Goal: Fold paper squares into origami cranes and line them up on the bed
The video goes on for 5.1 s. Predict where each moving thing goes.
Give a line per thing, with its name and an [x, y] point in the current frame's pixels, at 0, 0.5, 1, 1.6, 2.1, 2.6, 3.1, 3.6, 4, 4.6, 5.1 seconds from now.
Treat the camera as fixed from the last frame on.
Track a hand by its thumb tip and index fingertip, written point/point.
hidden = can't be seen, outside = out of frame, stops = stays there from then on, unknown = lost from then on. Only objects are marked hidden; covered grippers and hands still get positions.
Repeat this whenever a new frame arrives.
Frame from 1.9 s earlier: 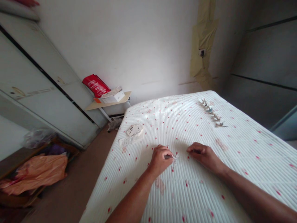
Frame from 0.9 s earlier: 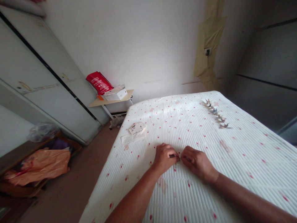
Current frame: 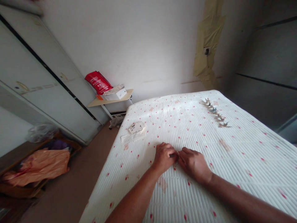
white origami crane: [178, 155] [180, 156] [176, 156] [178, 156] [177, 157] [178, 157] [183, 150] [223, 134] [218, 133] [221, 136] [217, 134]
left hand: [176, 156]/[177, 157] [178, 158]/[179, 156] [171, 157]/[171, 156] [173, 161]/[173, 161] [172, 163]/[173, 160] [172, 160]/[173, 160] [167, 159]/[167, 159] stops
right hand: [181, 156]/[182, 161] [189, 156]/[190, 161] [187, 150]/[179, 153] [185, 154]/[182, 156] [185, 156]/[182, 157] [183, 156]/[182, 157] [189, 151]/[188, 153] [233, 134]/[230, 137] [227, 135]/[222, 135] [224, 139]/[221, 141] [221, 138]/[218, 137]

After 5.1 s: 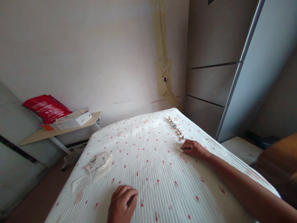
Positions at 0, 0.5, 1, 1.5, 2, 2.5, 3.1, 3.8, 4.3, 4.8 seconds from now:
white origami crane: [179, 148] [179, 147] [183, 141] stops
left hand: [136, 194]/[137, 195] [136, 195]/[137, 196] [136, 194]/[137, 195] [136, 195]/[137, 195] [136, 195]/[137, 195] [137, 195]/[136, 196] [136, 195]/[136, 195] [136, 194]/[136, 195] [109, 185]/[109, 183] [108, 180]/[108, 180]
right hand: [183, 151]/[181, 150] [183, 148]/[183, 150] [188, 140]/[186, 142] [187, 141]/[185, 142] [187, 141]/[185, 141] [191, 147]/[189, 147] [190, 146]/[188, 145] [175, 189]/[182, 190] [140, 217]/[148, 207] [121, 204]/[128, 196]

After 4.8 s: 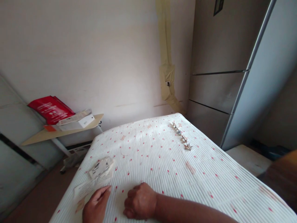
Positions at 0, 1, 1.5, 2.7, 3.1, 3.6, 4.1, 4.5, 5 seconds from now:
right hand: [123, 217]/[131, 208] [121, 211]/[127, 205] [119, 211]/[126, 205] [122, 209]/[127, 203] stops

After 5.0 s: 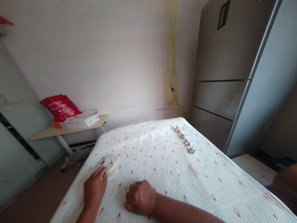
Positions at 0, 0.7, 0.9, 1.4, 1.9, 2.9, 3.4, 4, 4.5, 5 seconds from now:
printed white paper square: [106, 164] [103, 166] [105, 166] [103, 172] [118, 176] [146, 175] [148, 180] [149, 183] [149, 179] [150, 173]
left hand: [105, 173]/[107, 168] [103, 171]/[105, 170] [102, 171]/[104, 170] [97, 173]/[97, 172] [111, 173]/[113, 176] [132, 183]/[136, 177] [144, 190]/[148, 182] [147, 188]/[149, 185] [144, 181]/[146, 185] [143, 176]/[144, 179]
right hand: [125, 207]/[131, 201] [126, 206]/[131, 202] [127, 203]/[132, 203] [128, 201]/[133, 204] [132, 190]/[136, 197] [153, 172]/[154, 175] [159, 182]/[154, 179] [155, 183]/[153, 182] [156, 179]/[155, 182] [156, 170]/[157, 174]

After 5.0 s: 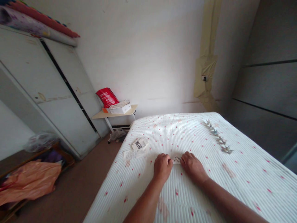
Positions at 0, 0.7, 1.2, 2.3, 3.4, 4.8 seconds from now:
left hand: [170, 160]/[170, 163] [168, 161]/[169, 162] [168, 162]/[168, 161] [174, 166]/[173, 169] [171, 164]/[174, 165] [171, 163]/[171, 158]

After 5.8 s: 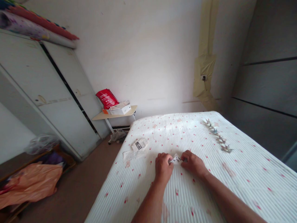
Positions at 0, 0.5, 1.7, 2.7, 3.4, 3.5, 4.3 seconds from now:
left hand: [170, 163]/[172, 161] [172, 165]/[178, 164] [168, 165]/[170, 166] [167, 163]/[167, 163] stops
right hand: [186, 163]/[183, 162] [185, 165]/[181, 163] [180, 160]/[180, 165] [177, 156]/[179, 156] stops

